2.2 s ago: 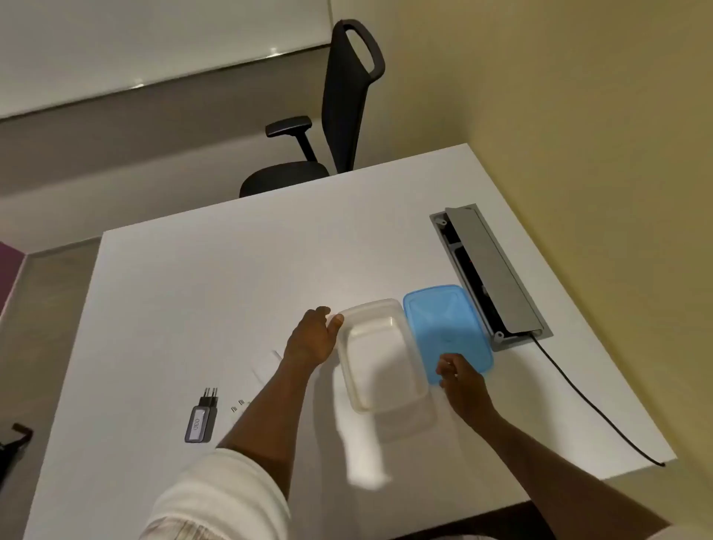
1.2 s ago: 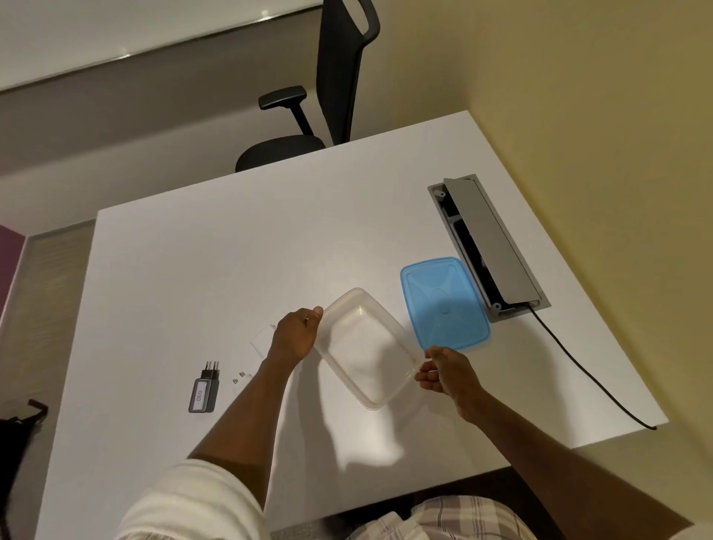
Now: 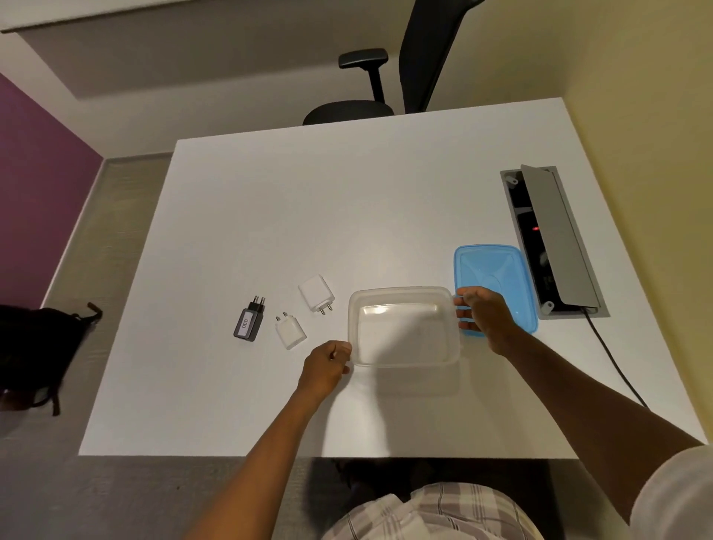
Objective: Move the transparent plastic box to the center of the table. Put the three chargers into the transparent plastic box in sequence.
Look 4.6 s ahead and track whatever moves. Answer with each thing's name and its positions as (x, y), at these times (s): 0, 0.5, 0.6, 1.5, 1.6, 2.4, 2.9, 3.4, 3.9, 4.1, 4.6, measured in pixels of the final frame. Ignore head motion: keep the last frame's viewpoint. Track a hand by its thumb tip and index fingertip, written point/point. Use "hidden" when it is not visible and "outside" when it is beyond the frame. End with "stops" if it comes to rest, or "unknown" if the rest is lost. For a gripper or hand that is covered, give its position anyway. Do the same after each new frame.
slim white charger: (290, 331) (290, 331) (290, 331) (283, 331) (283, 333) (350, 317) (362, 332) (361, 331) (347, 331) stops
left hand: (344, 349)/(350, 351) (307, 368)/(317, 369) (295, 374)/(305, 374) (274, 382)/(254, 357) (273, 383)/(253, 358) (272, 384)/(254, 360) (272, 384)/(254, 359) (272, 383)/(254, 359) (272, 384)/(254, 360) (273, 385)/(253, 361) (267, 379)/(240, 363)
right hand: (465, 291)/(456, 295) (458, 276)/(449, 270) (435, 269)/(424, 263) (295, 354)/(285, 314) (295, 351)/(283, 315) (353, 341)/(360, 301) (365, 352)/(369, 319) (365, 351)/(368, 318) (358, 329)/(365, 299) (311, 315)/(318, 290) (230, 328)/(254, 302)

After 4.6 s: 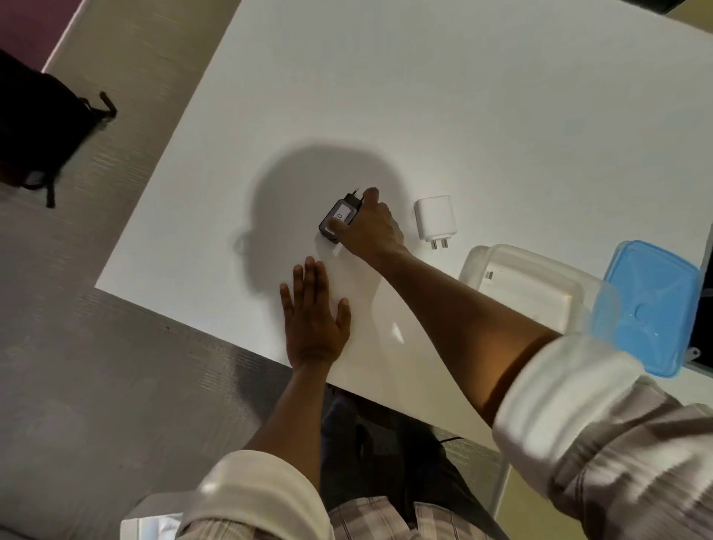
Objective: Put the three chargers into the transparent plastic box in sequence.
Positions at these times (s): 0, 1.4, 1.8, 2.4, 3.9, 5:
black charger: (340, 217) (391, 290) (456, 308) (520, 302) (507, 306) (507, 306)
wide white charger: (436, 217) (436, 217) (436, 217) (436, 217) (429, 220) (398, 265)
left hand: (342, 297)/(314, 265) (339, 298)/(314, 265) (339, 300)/(315, 266) (355, 310)/(348, 270) stops
right hand: (328, 221)/(362, 198) (387, 304)/(399, 274) (442, 322)/(469, 288) (505, 316)/(531, 290) (458, 230)/(422, 213) (405, 296)/(406, 242)

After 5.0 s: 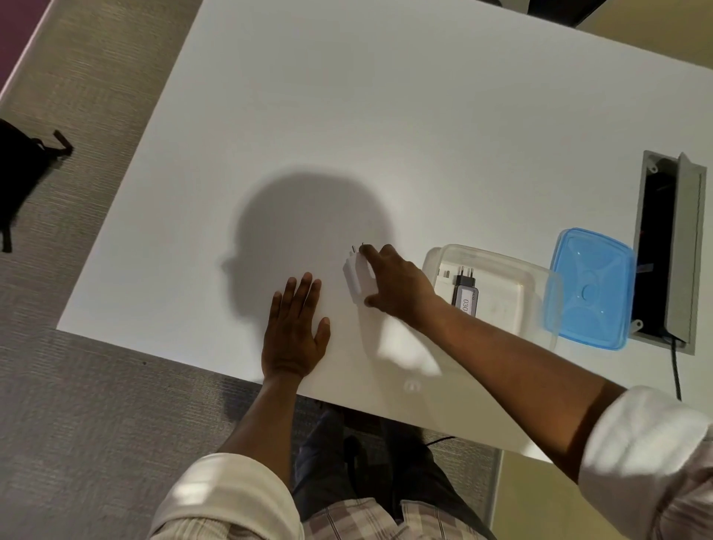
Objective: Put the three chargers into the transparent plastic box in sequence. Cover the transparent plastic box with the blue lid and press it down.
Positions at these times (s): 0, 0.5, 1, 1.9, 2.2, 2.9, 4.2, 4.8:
blue plastic lid: (589, 288) (589, 288) (589, 288) (589, 288) (589, 288) (589, 288) (616, 297) (593, 295)
wide white charger: (361, 274) (359, 280) (360, 285) (498, 302) (490, 315) (489, 308) (493, 312) (493, 312)
left hand: (322, 319)/(312, 283) (323, 318)/(312, 283) (322, 318)/(312, 283) (398, 288)/(388, 251) (396, 296)/(386, 258) (399, 288)/(387, 251) (599, 245)/(586, 254) (596, 251)/(578, 233)
right hand: (369, 302)/(365, 251) (352, 306)/(365, 256) (347, 308)/(362, 261) (478, 321)/(505, 278) (477, 333)/(498, 292) (483, 328)/(504, 287) (645, 357)/(644, 350) (629, 359)/(625, 355)

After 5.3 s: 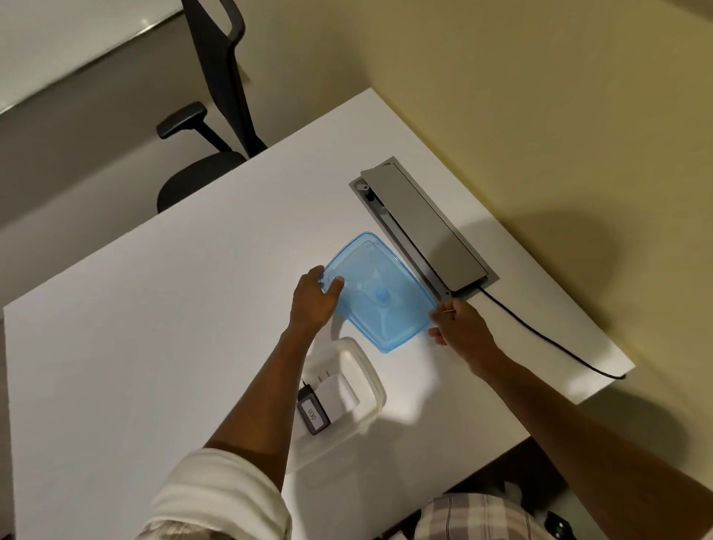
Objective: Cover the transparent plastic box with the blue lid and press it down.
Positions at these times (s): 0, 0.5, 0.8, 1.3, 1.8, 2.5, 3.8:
blue plastic lid: (379, 292) (325, 313) (308, 368) (306, 413) (307, 413) (308, 410) (307, 406)
left hand: (338, 277)/(327, 272) (246, 304)/(258, 301) (237, 367)/(245, 356) (266, 424)/(242, 400) (276, 432)/(242, 404) (278, 433)/(246, 408) (299, 409)/(262, 385)
right hand: (432, 311)/(435, 309) (399, 314)/(399, 326) (375, 377)/(380, 368) (367, 424)/(368, 395) (363, 425)/(362, 395) (364, 422)/(362, 393) (322, 397)/(322, 355)

